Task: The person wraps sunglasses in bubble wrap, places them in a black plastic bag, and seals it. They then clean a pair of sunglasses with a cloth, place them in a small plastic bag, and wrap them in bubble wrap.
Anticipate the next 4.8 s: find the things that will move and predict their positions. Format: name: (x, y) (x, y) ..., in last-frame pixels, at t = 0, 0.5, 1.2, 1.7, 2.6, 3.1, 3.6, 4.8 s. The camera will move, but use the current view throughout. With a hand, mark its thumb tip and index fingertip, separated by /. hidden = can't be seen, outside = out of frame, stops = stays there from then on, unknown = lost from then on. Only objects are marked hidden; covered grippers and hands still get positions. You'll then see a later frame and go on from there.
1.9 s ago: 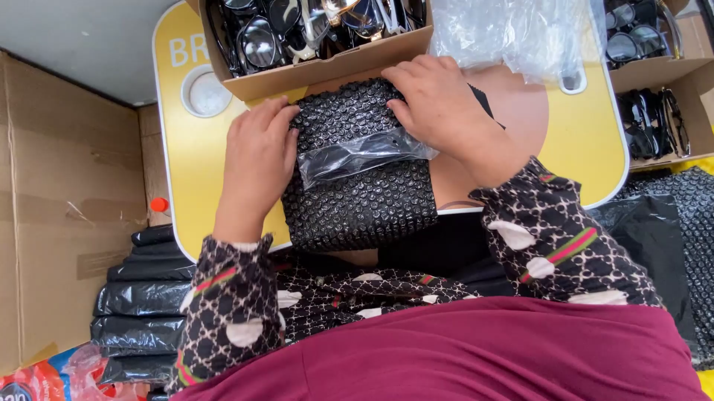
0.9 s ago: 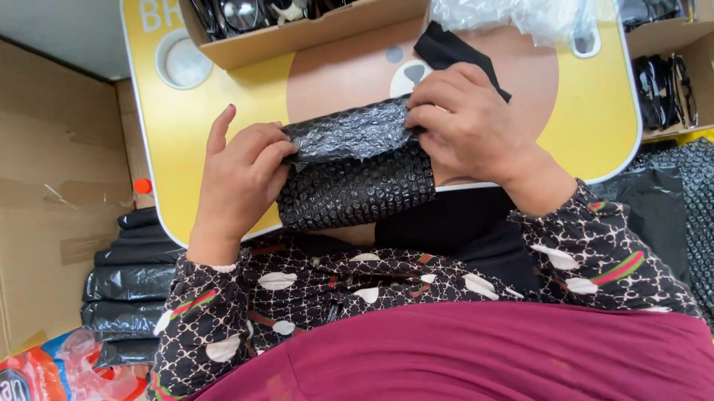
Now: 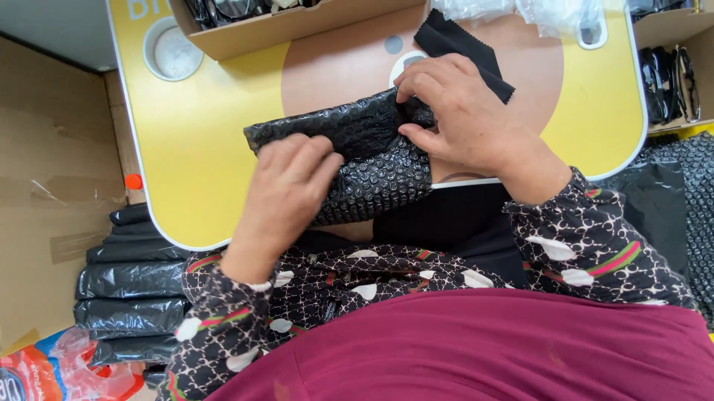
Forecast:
black bubble wrap sheet: (350, 148) (341, 138) (336, 134) (336, 135) (338, 155) (337, 158) (335, 155) (339, 151)
left hand: (332, 166)/(338, 156) (365, 191)/(350, 149) (362, 186)/(347, 148) (362, 186)/(343, 141) (376, 211)/(346, 162) (378, 216)/(347, 170) (378, 213)/(343, 168) (357, 211)/(319, 164)
right hand: (402, 129)/(403, 101) (390, 132)/(406, 104) (372, 139)/(361, 91) (385, 126)/(370, 82) (381, 130)/(375, 129) (382, 150)/(375, 136) (363, 157)/(363, 129) (396, 140)/(387, 94)

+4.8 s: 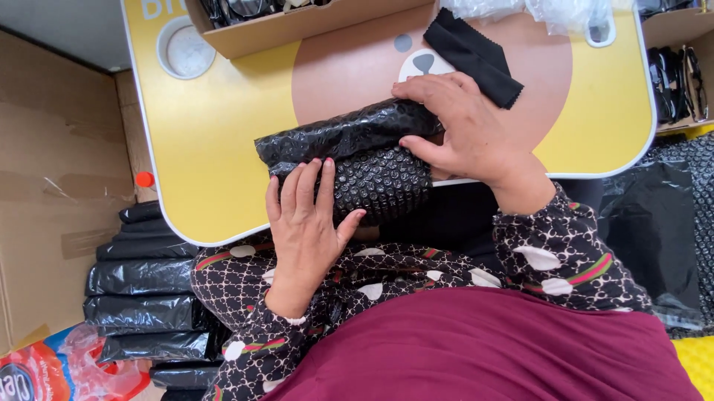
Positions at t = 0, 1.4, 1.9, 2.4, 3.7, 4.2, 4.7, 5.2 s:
black bubble wrap sheet: (348, 149) (370, 142) (371, 146) (367, 154) (369, 139) (366, 158) (379, 169) (381, 174)
left hand: (365, 209)/(328, 163) (314, 145)/(316, 102) (312, 149)/(319, 118) (335, 166)/(332, 144) (334, 158)/(340, 120) (339, 173)/(348, 160) (347, 193)/(337, 150) (343, 192)/(343, 157)
right hand: (404, 139)/(396, 93) (414, 127)/(416, 53) (416, 114)/(413, 90) (428, 129)/(415, 119) (409, 131)/(403, 97) (429, 149)/(417, 137) (423, 174)/(424, 141) (420, 171)/(412, 143)

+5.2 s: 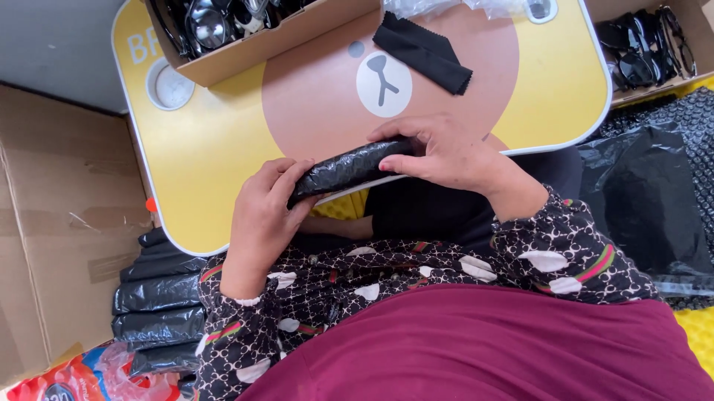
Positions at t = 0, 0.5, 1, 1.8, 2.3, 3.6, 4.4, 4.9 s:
black bubble wrap sheet: (348, 170) (309, 119) (349, 151) (347, 191) (347, 178) (356, 116) (340, 110) (337, 104)
left hand: (319, 192)/(312, 160) (218, 160)/(255, 124) (334, 147)/(346, 133) (335, 153)/(354, 151) (334, 139)/(345, 131) (350, 139)/(323, 92) (363, 156)/(333, 102) (378, 154)/(344, 90)
right hand: (381, 163)/(371, 138) (386, 132)/(387, 112) (373, 119)/(363, 79) (373, 129)/(348, 112) (354, 154)/(352, 96) (326, 97)/(322, 88) (357, 132)/(350, 81) (354, 138)/(353, 78)

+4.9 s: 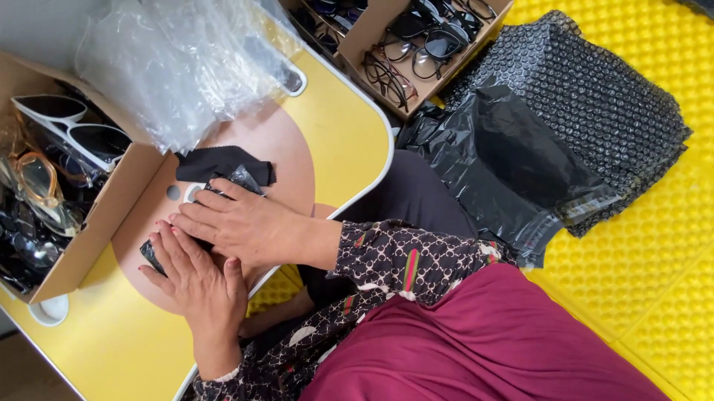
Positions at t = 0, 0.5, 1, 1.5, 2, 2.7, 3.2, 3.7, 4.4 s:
black bubble wrap sheet: (203, 221) (199, 218) (207, 215) (202, 212) (202, 212) (202, 212) (215, 203) (238, 200) (241, 212)
black plastic mailer bag: (524, 162) (524, 162) (495, 161) (494, 184) (293, 316) (164, 309) (149, 328) (108, 363) (96, 368)
left hand: (240, 259)/(178, 226) (237, 249)/(181, 221) (238, 252)/(179, 224) (284, 264)/(257, 249) (270, 365)/(258, 335) outside/(77, 389) outside (180, 335)/(161, 322) (202, 262)/(139, 243)
right hand: (217, 253)/(171, 220) (266, 187)/(234, 178) (505, 94)/(503, 90) (496, 142)/(481, 129) (300, 392)/(274, 385) (39, 308)/(13, 318) (169, 223)/(164, 209) (193, 243)/(194, 223) (211, 247)/(190, 223)

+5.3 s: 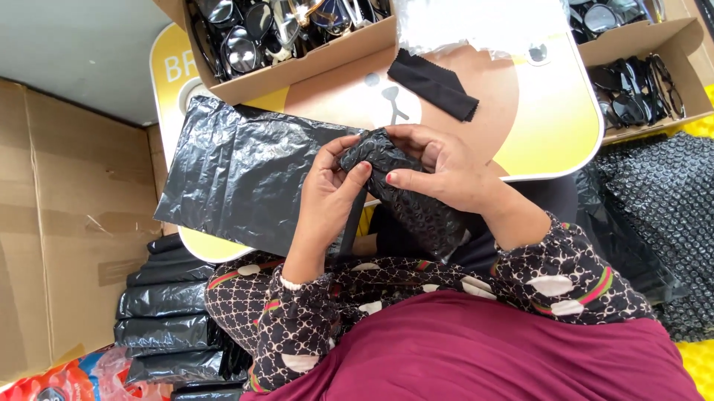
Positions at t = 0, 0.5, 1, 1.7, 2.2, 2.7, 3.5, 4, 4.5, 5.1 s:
black bubble wrap sheet: (411, 195) (420, 180) (393, 206) (362, 204) (354, 187) (352, 180) (349, 176) (343, 176) hidden hidden
black plastic mailer bag: (254, 180) (263, 176) (257, 174) (262, 174) (273, 164) (265, 166) (265, 165) (258, 170) (266, 188) (270, 177)
left hand: (363, 163)/(353, 138) (333, 189)/(318, 185) (314, 172)/(309, 180) (319, 170)/(314, 176) (333, 213)/(317, 207) (332, 221)/(322, 224) (336, 248)/(325, 248) (357, 248)/(355, 229) (365, 272)/(366, 250) (368, 296)/(363, 278)
right hand: (386, 182)/(382, 129) (411, 157)/(418, 118) (371, 180)/(370, 153) (336, 162)/(346, 147) (341, 134)/(353, 129) (381, 204)/(351, 185) (352, 205)/(339, 187) (345, 205)/(328, 191) (341, 221)/(325, 198) (349, 246)/(328, 215)

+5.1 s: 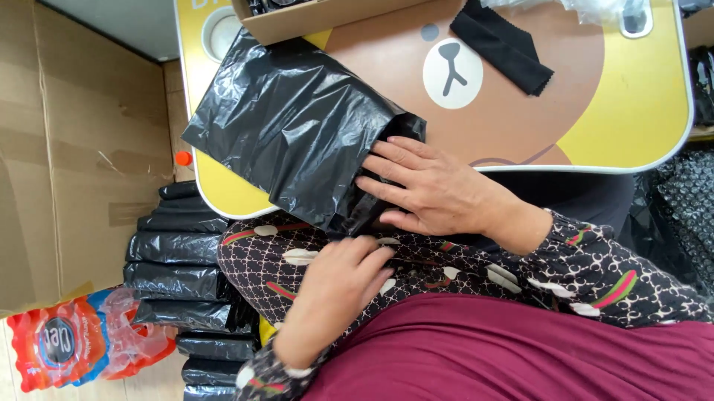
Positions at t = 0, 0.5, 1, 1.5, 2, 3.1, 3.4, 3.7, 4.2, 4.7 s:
black plastic mailer bag: (303, 131) (304, 127) (307, 135) (315, 142) (334, 152) (323, 150) (320, 151) (331, 148) (357, 169) (383, 165)
left hand: (390, 272)/(387, 254) (401, 216)/(409, 194) (397, 229)/(409, 209) (407, 252)/(426, 220) (416, 266)/(440, 242) (412, 278)/(437, 258) (410, 278)/(433, 255) (312, 205)/(306, 167) (352, 176)/(346, 126) (377, 168)/(386, 106)
right hand: (378, 219)/(360, 182) (396, 215)/(372, 176) (377, 210)/(365, 183) (352, 203)/(382, 187) (370, 196)/(389, 193) (410, 185)/(427, 179) (387, 200)/(412, 191) (386, 219)/(416, 207) (440, 274)/(440, 241) (409, 94)/(401, 85)

